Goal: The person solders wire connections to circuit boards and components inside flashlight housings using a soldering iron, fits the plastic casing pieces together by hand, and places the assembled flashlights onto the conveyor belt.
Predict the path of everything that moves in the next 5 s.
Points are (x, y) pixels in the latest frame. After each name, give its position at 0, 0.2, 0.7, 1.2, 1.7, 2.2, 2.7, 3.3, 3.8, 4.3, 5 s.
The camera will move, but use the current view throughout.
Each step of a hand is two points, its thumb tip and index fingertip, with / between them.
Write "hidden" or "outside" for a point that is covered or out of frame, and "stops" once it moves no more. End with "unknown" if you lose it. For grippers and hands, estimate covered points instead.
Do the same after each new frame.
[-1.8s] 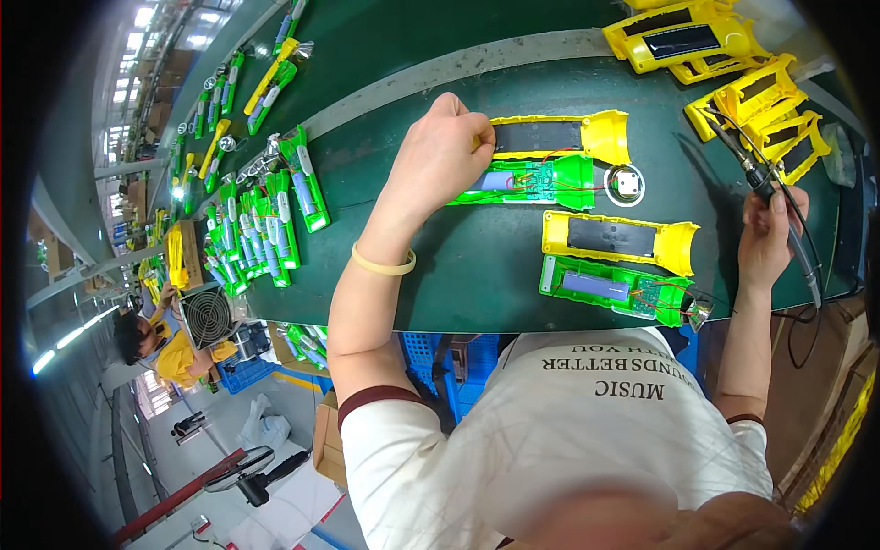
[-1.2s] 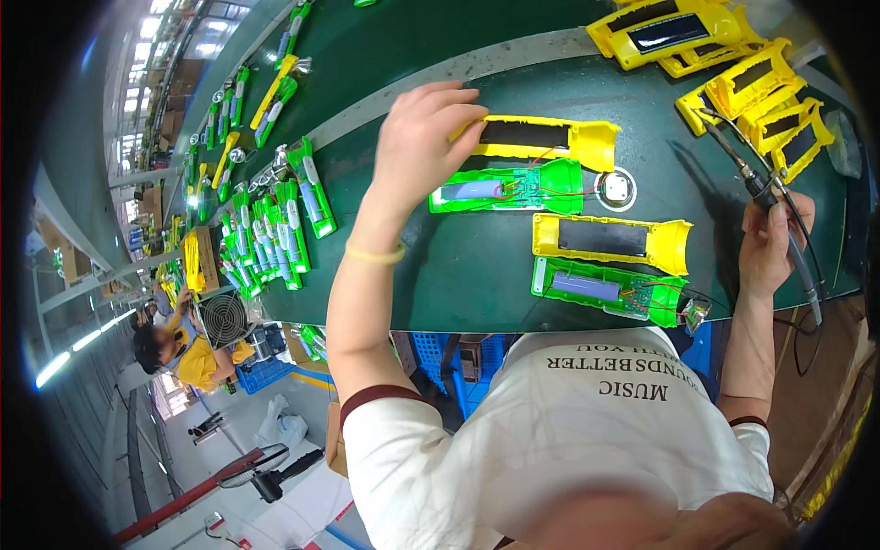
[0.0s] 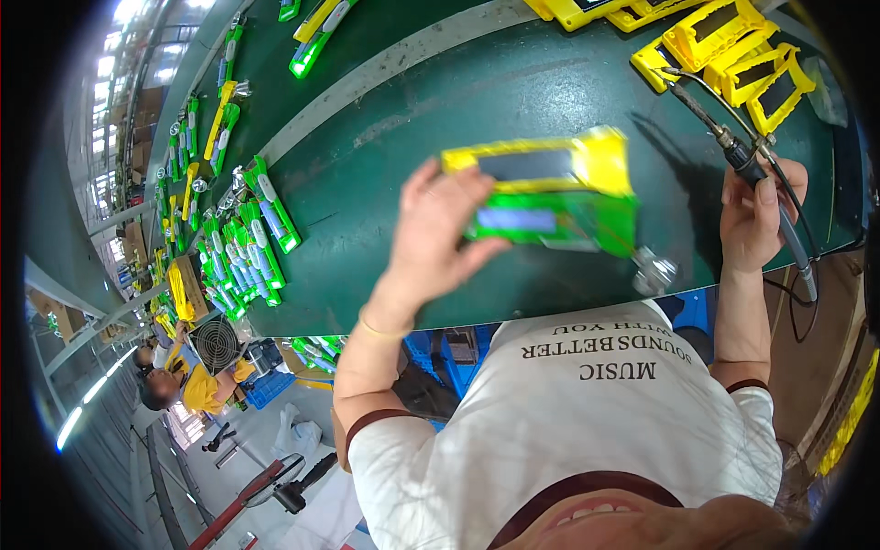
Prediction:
soldering iron: (749, 168) (760, 170) (654, 194) (631, 199) (650, 191) (657, 191) (653, 189) (642, 199) (640, 194) (733, 164) (732, 168)
green flashlight housing with circuit board: (550, 220) (496, 170) (506, 164) (506, 164) (506, 164) (506, 164) (506, 164) (491, 164) (489, 167) (506, 163) (513, 172)
yellow casing with solar panel: (536, 165) (477, 120) stops
left hand: (497, 242)/(488, 185) (448, 198)/(441, 156) (495, 183)/(493, 175) (496, 177)/(490, 168) (495, 177)/(490, 167) (470, 228)/(456, 211) (446, 211)/(457, 191) (482, 202)/(499, 180) (480, 203)/(498, 178) (494, 191)/(497, 162) (511, 151)/(512, 142)
right hand: (769, 185)/(767, 161) (780, 187)/(774, 163) (652, 193)/(672, 178) (610, 197)/(636, 187) (644, 190)/(665, 179) (654, 192)/(670, 178) (650, 189)/(666, 179) (632, 195)/(656, 185) (636, 193)/(653, 179) (759, 171)/(745, 160) (755, 174)/(743, 161)

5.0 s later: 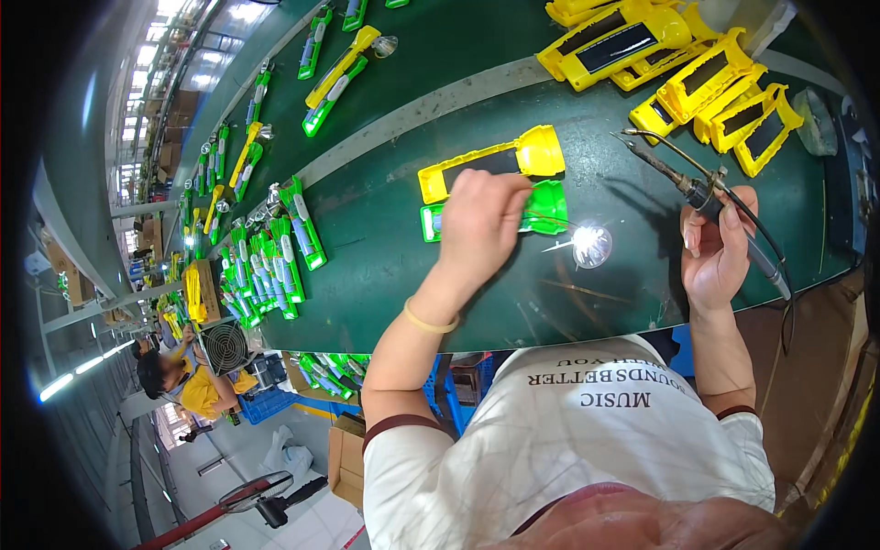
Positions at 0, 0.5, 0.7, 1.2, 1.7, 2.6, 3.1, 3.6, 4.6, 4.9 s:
soldering iron: (708, 205) (672, 218) (686, 208) (655, 240) (627, 246) (622, 220) (650, 213) (589, 220) (559, 245) (603, 236)
green flashlight housing with circuit board: (520, 213) (489, 263) stops
yellow casing with solar panel: (491, 164) (506, 157) (517, 182) (516, 213) (521, 220) (518, 228) (505, 225) (497, 224) (508, 221) (523, 224)
left hand: (519, 195)/(520, 188) (519, 205)/(523, 198) (519, 203)/(521, 194) (518, 231)/(518, 224) (517, 234)/(520, 229) (510, 236)/(510, 221) (464, 261)/(458, 234) (453, 242)/(456, 212) (460, 219)/(461, 215) (462, 216)/(465, 212)
right hand: (728, 207)/(719, 198) (683, 213)/(684, 203) (703, 207)/(699, 199) (655, 235)/(668, 222) (619, 248)/(640, 236) (616, 217)/(630, 205) (655, 215)/(665, 200) (593, 220)/(612, 208) (537, 243)/(563, 232) (594, 236)/(618, 223)

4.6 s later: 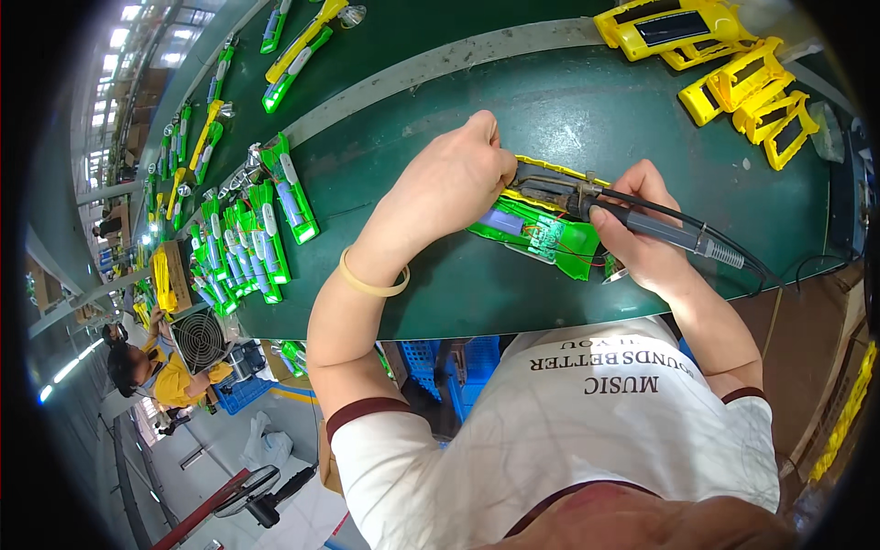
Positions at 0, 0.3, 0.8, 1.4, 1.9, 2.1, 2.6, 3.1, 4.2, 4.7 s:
soldering iron: (619, 216) (667, 211) (638, 219) (661, 217) (756, 191) (754, 192) (744, 184) (735, 176) (747, 190) (761, 195)
green flashlight housing with circuit board: (529, 231) (529, 231) (529, 231) (529, 231) (529, 231) (529, 231) (527, 237) (495, 78) (369, 4) (369, 4)
yellow casing with solar panel: (550, 187) (566, 191) (563, 187) (572, 188) (573, 190) (573, 190) (565, 195) (495, 64) outside outside
green flashlight housing with circuit board: hidden hidden hidden hidden hidden hidden hidden hidden (521, 93) (578, 172)
left hand: (496, 182)/(498, 177) (498, 178)/(502, 174) (502, 180)/(505, 175) (499, 180)/(507, 174) (503, 179)/(506, 177) (500, 178)/(503, 175) (520, 164)/(528, 146) (448, 109)/(429, 67) (485, 135)/(467, 115) outside
right hand: (595, 213)/(621, 202) (660, 209)/(679, 199) (615, 217)/(635, 205) (643, 212)/(661, 199) (768, 184)/(761, 185) (765, 187)/(759, 186) (757, 180)/(752, 182) (745, 175)/(744, 174) (753, 201)/(758, 190) (772, 201)/(772, 193)

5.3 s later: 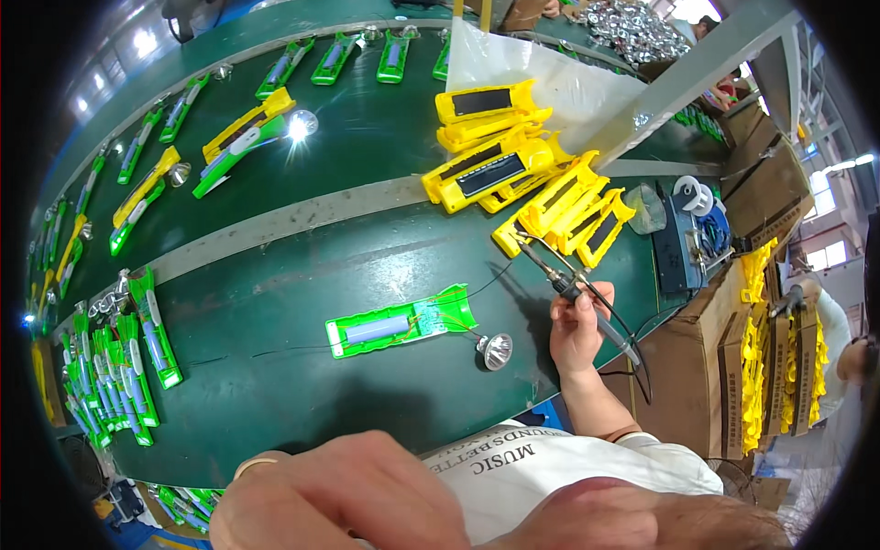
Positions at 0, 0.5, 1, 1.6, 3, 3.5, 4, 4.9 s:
soldering iron: (572, 294) (572, 298) (570, 300) (569, 299) (577, 296) (591, 300) (598, 301) (607, 305)
yellow casing with solar panel: (495, 175) (495, 175) (495, 175) (495, 175) (495, 175) (495, 175) (495, 175) (470, 186)
left hand: outside outside outside/(390, 549) (456, 507)/(423, 514) (541, 462)/(523, 420) (601, 443)/(576, 392) (449, 262)/(462, 250) (415, 215)/(417, 166)
right hand: (585, 297)/(585, 291) (578, 299)/(582, 289) (580, 303)/(583, 291) (576, 303)/(582, 293) (589, 296)/(589, 286) (603, 306)/(604, 294) (610, 313)/(611, 298) (620, 314)/(616, 298)

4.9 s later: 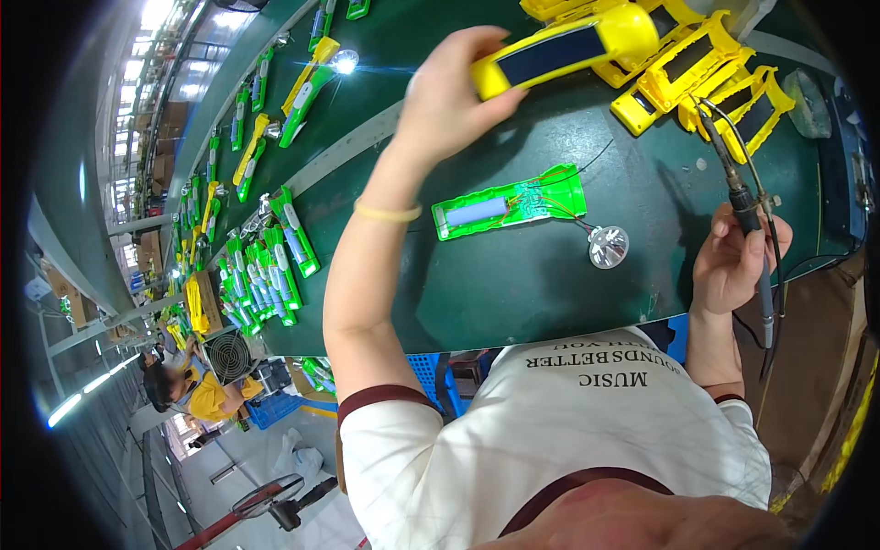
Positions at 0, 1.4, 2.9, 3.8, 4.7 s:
soldering iron: (747, 220) (727, 204) (599, 250) (621, 242) (610, 245)
green flashlight housing with circuit board: (509, 205) (509, 205) (499, 231) (483, 234) (474, 232)
yellow casing with solar panel: (561, 52) (481, 168) stops
left hand: (508, 92)/(491, 42) (477, 243)/(470, 237) (485, 240)/(484, 234) (455, 250)/(439, 234) (476, 257)/(485, 249)
right hand: (758, 239)/(760, 214) (741, 218)/(741, 199) (588, 252)/(610, 239) (616, 246)/(635, 232) (615, 243)/(630, 229)

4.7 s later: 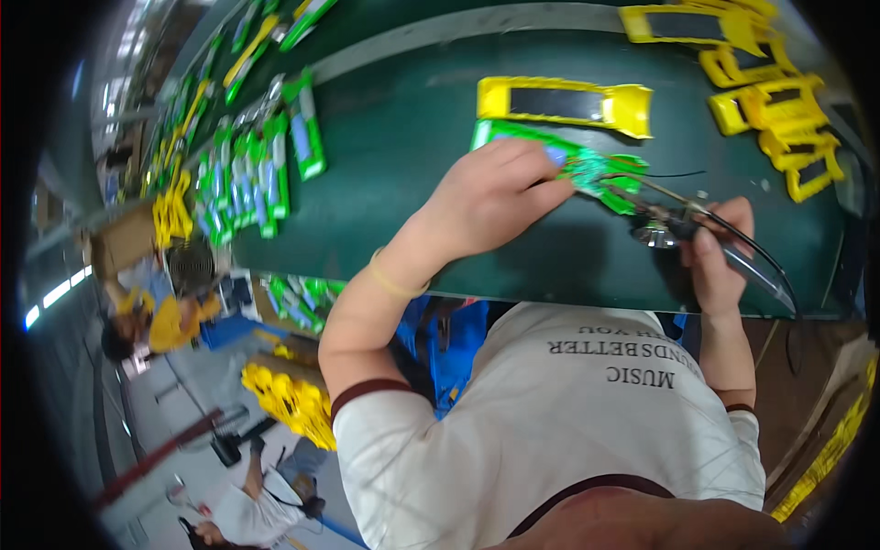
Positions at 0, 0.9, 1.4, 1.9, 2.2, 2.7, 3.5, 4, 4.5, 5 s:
soldering iron: (690, 231) (686, 238) (765, 234) (769, 230) (747, 234) (710, 238) (703, 237) (733, 227) (712, 185) (725, 196)
yellow casing with solar panel: (564, 104) (564, 104) (564, 104) (564, 104) (574, 125) (582, 146) (588, 147) (588, 139) (597, 159) (600, 165)
left hand: (548, 194)/(566, 189) (554, 196)/(578, 184) (561, 195)/(583, 177) (616, 169)/(622, 158) (587, 141)/(594, 133) (589, 166)/(599, 163) (597, 160)/(595, 155) (596, 153)/(591, 148) (608, 182)/(601, 176) (603, 191)/(594, 178)
right hand: (699, 231)/(711, 224) (678, 238)/(698, 233) (779, 247)/(775, 229) (784, 245)/(778, 229) (758, 239)/(757, 230) (702, 233)/(722, 232) (693, 235)/(713, 233) (733, 227)/(744, 221) (716, 179)/(714, 173) (730, 185)/(725, 176)

